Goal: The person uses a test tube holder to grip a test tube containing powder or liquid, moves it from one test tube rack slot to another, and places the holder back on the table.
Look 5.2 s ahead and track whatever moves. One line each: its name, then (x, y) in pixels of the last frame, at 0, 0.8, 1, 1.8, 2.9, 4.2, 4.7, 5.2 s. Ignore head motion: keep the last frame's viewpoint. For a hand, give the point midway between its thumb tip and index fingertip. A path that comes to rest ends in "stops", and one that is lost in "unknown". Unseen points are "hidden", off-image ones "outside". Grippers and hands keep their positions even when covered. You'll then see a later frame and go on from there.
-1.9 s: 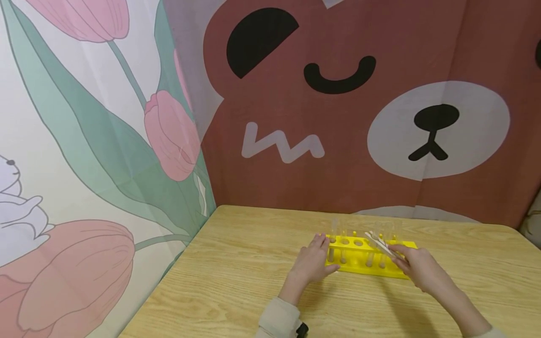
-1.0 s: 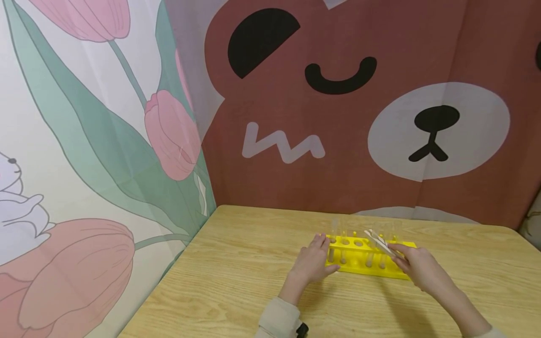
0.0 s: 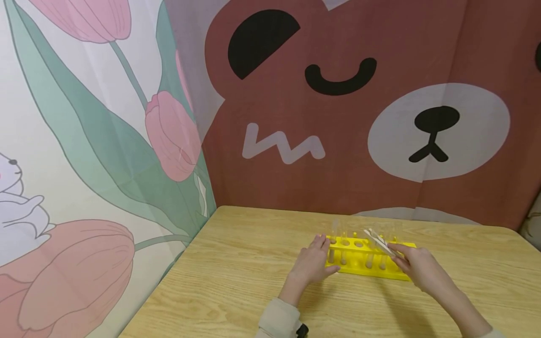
wooden test tube holder: (384, 245) (383, 244) (383, 243) (383, 241) (384, 240) (385, 236) stops
right hand: (393, 256) (392, 253) (392, 253) (393, 250) (394, 248) (395, 245) stops

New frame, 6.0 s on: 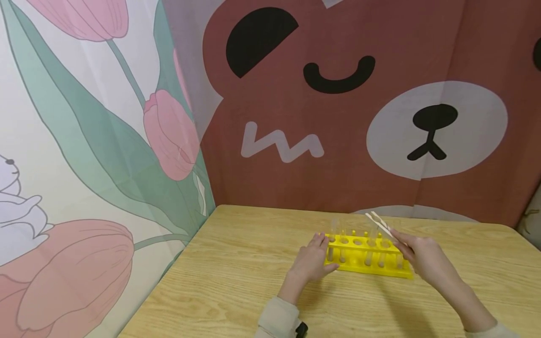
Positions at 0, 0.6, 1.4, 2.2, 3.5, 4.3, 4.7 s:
wooden test tube holder: (385, 229) (385, 227) (387, 229) (388, 226) (399, 230) (406, 229) (405, 232)
right hand: (396, 238) (395, 237) (395, 239) (399, 238) (405, 243) (416, 242) (416, 245)

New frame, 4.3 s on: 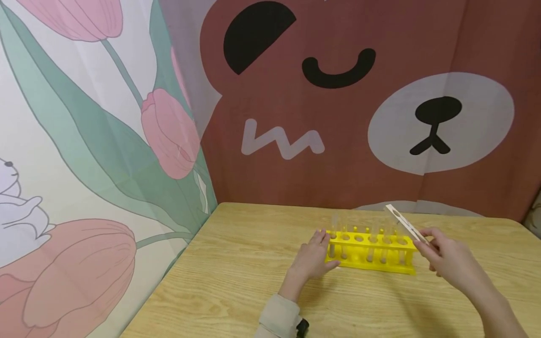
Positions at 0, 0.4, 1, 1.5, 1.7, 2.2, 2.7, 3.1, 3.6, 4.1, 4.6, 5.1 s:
wooden test tube holder: (407, 225) (406, 229) (404, 233) (403, 237) (402, 238) (401, 239) (398, 240) (399, 243) (399, 245) (399, 250) (397, 254) (398, 256)
right hand: (417, 239) (417, 242) (417, 249) (419, 252) (419, 253) (417, 253) (413, 257) (414, 261) (414, 264) (415, 268) (413, 271) (415, 273)

